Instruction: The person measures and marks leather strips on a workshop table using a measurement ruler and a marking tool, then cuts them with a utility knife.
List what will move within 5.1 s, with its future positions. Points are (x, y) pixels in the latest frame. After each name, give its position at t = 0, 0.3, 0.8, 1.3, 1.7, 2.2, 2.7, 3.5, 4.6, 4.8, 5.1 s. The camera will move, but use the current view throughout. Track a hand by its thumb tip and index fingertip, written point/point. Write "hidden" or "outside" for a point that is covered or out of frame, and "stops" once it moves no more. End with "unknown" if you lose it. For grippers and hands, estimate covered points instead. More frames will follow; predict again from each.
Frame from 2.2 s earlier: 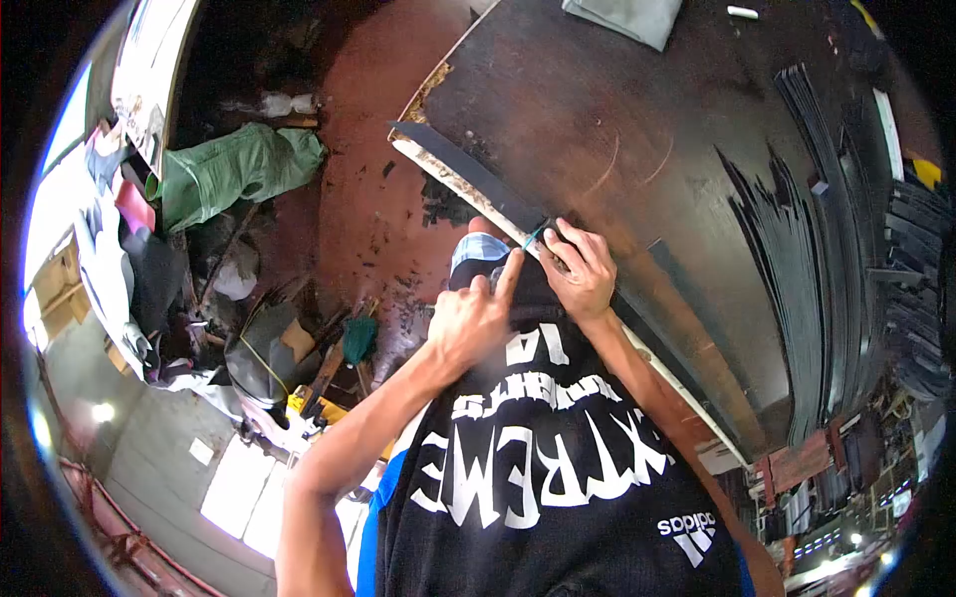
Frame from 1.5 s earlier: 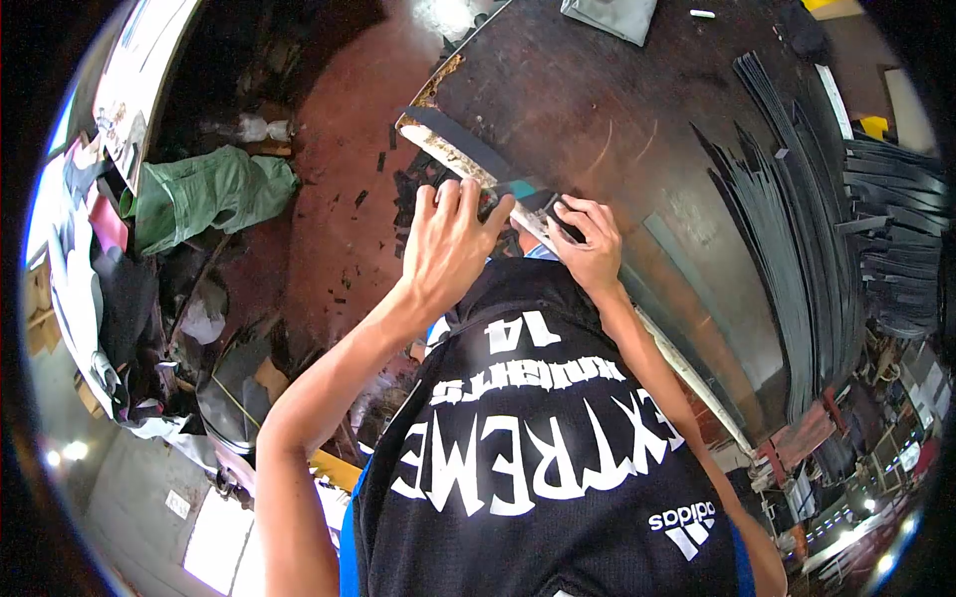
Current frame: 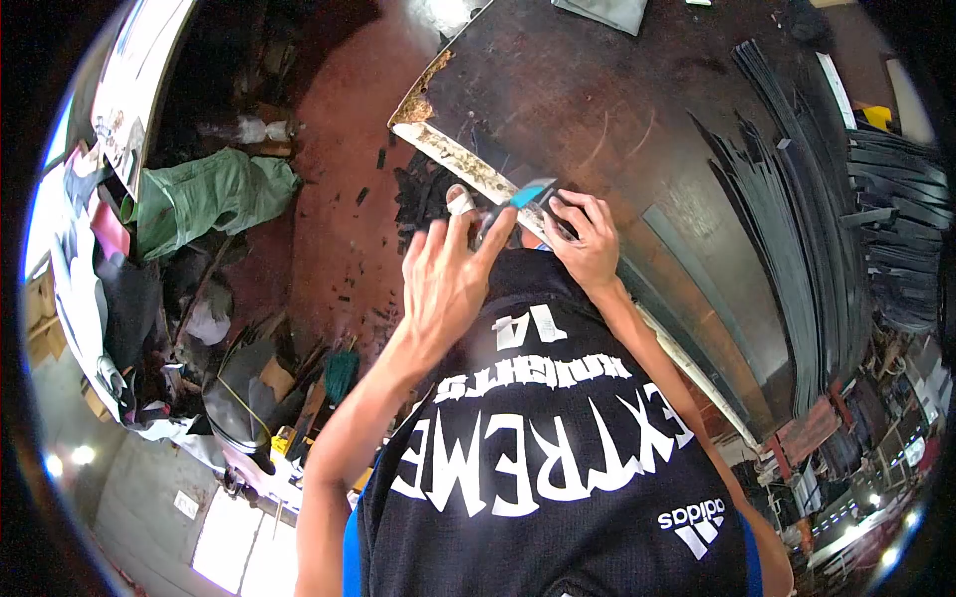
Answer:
utility knife with teal wrap: (520, 200) (479, 226) (530, 218) (545, 206) (547, 197) (537, 206) (547, 201) (542, 200) (542, 201) (540, 203) (528, 216)
left hand: (478, 250)/(511, 210) (454, 267)/(480, 232) (503, 266)/(523, 220) (522, 255)/(540, 216) (532, 267)/(533, 207) (508, 265)/(524, 216) (523, 254)/(541, 204) (524, 266)/(537, 204) (526, 266)/(533, 207) (524, 269)/(534, 206) (500, 272)/(518, 224)

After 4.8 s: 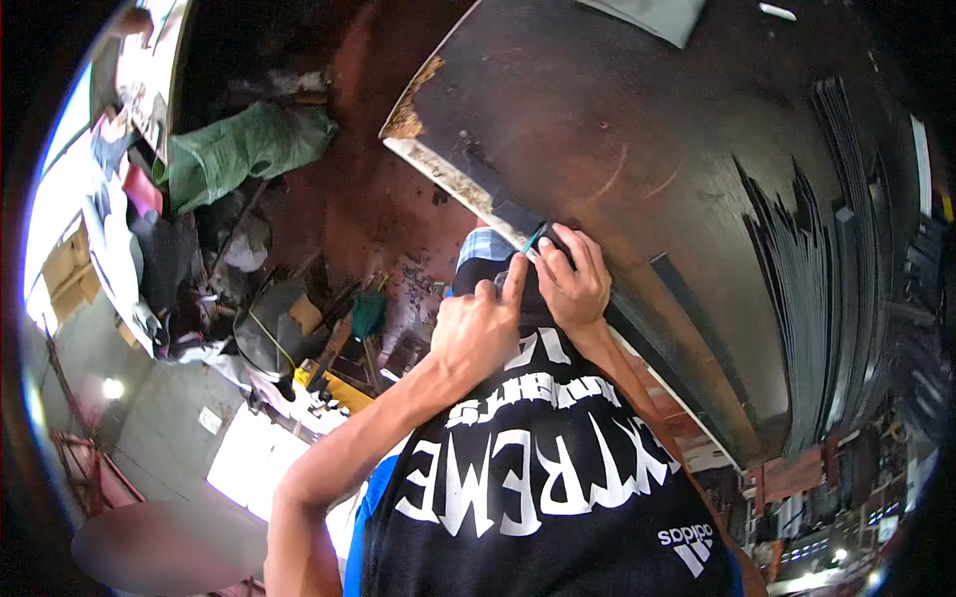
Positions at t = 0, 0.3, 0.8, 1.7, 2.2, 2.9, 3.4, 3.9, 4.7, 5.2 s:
utility knife with teal wrap: (529, 243) (520, 249) (516, 257) (491, 237) (500, 264) (529, 243) (520, 252) (521, 249) (475, 226) (432, 201)
left hand: (501, 311)/(519, 249) (488, 296)/(505, 260) (487, 309)/(505, 264) (462, 262)/(490, 234) (474, 297)/(488, 262) (502, 309)/(508, 250) (494, 300)/(504, 253) (494, 301)/(511, 256) (442, 251)/(471, 226) (408, 222)/(425, 210)
right hand: (542, 249)/(545, 241) (544, 254)/(545, 243) (542, 256)/(545, 242) (543, 255)/(547, 245) (541, 255)/(546, 242) (540, 254)/(543, 242) (539, 257)/(544, 243) (538, 254)/(543, 242) (539, 255)/(547, 243) (542, 274)/(567, 242)

